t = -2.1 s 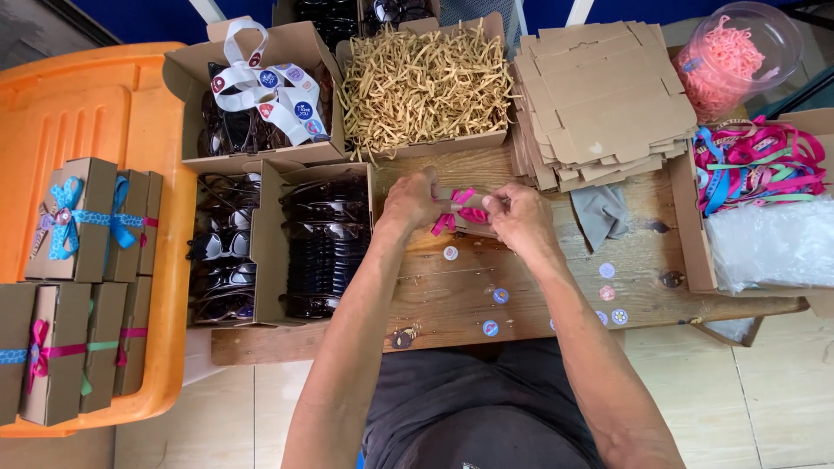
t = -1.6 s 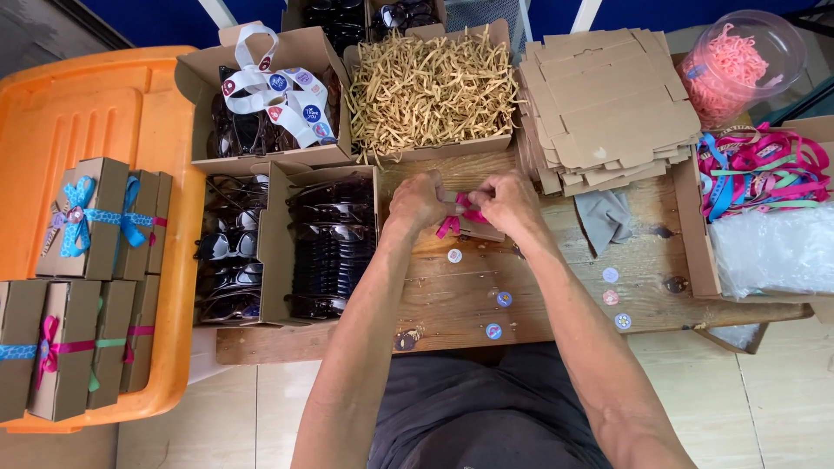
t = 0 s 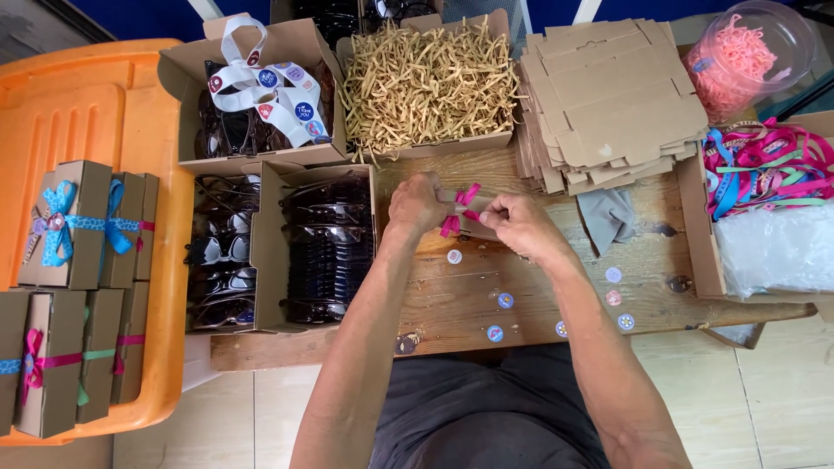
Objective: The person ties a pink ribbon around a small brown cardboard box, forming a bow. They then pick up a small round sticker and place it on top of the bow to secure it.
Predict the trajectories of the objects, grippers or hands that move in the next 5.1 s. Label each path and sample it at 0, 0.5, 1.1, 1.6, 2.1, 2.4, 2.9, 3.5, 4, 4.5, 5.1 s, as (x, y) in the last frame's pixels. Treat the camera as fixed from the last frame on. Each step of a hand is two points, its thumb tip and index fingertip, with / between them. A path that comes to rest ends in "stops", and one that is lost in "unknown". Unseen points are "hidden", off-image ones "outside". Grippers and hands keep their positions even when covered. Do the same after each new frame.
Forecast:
left hand: (455, 213)/(443, 205) (454, 211)/(444, 203) (456, 212)/(444, 204) (453, 213)/(442, 206) (452, 204)/(444, 200) (441, 205)/(447, 186) (454, 210)/(462, 201) (448, 207)/(459, 196) (450, 207)/(461, 197) (449, 207)/(442, 179) (440, 261)/(455, 202)
right hand: (487, 217)/(485, 219) (486, 222)/(490, 229) (478, 227)/(482, 206) (441, 244)/(452, 222) (457, 237)/(464, 221) (465, 236)/(470, 223) (448, 246)/(457, 217) (445, 252)/(456, 224) (444, 255)/(459, 218) (457, 242)/(507, 192) (462, 242)/(501, 200)

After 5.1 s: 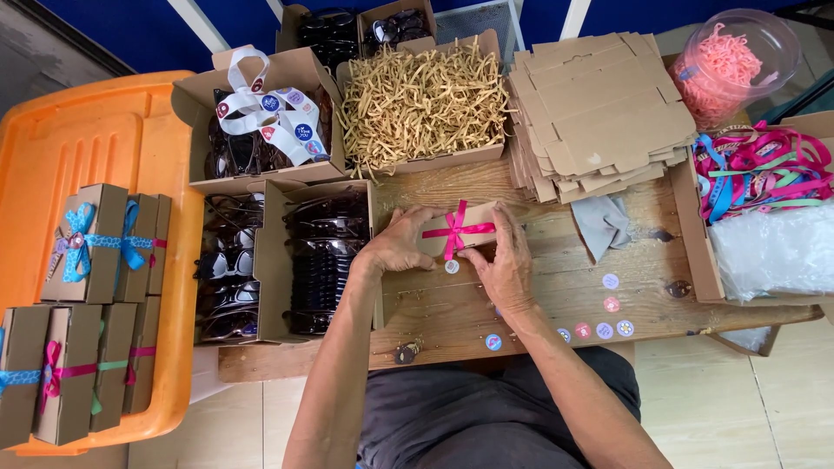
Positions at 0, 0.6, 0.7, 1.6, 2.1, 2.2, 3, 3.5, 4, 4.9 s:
round dark blue sticker: (304, 133) (304, 133) (304, 133) (304, 133) (304, 133) (304, 133) (304, 133) (304, 133) (302, 135) (322, 139)
left hand: (434, 271)/(448, 213) (433, 273)/(441, 216) (434, 274)/(442, 213) (436, 267)/(428, 202) (398, 216)/(385, 186) (380, 210)/(368, 187) (296, 182)/(288, 171) (253, 136)/(253, 124) (269, 125)/(258, 112) (278, 129)/(268, 115)
right hand: (456, 252)/(492, 209) (457, 250)/(490, 211) (457, 249)/(489, 211) (463, 248)/(487, 209) (504, 233)/(505, 219) (506, 231)/(507, 219) (463, 229)/(462, 228) (339, 142)/(331, 141) (313, 135)/(301, 121) (326, 140)/(320, 135)

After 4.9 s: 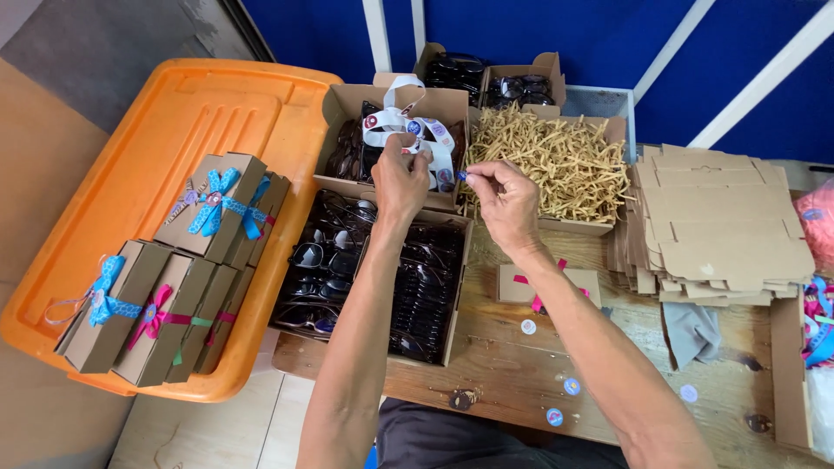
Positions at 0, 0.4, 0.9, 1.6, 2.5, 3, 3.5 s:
round dark blue sticker: (463, 176) (544, 255) (549, 286) (544, 281) hidden hidden hidden
left hand: (423, 155)/(417, 140) (465, 206)/(463, 189) (520, 289)/(528, 271) (527, 275)/(519, 263) (512, 273)/(518, 261) stops
right hand: (467, 178)/(465, 172) (553, 254)/(555, 235) (556, 279)/(549, 264) (552, 283)/(551, 266) (522, 319)/(546, 283) (518, 316)/(548, 273) (518, 324)/(548, 283)

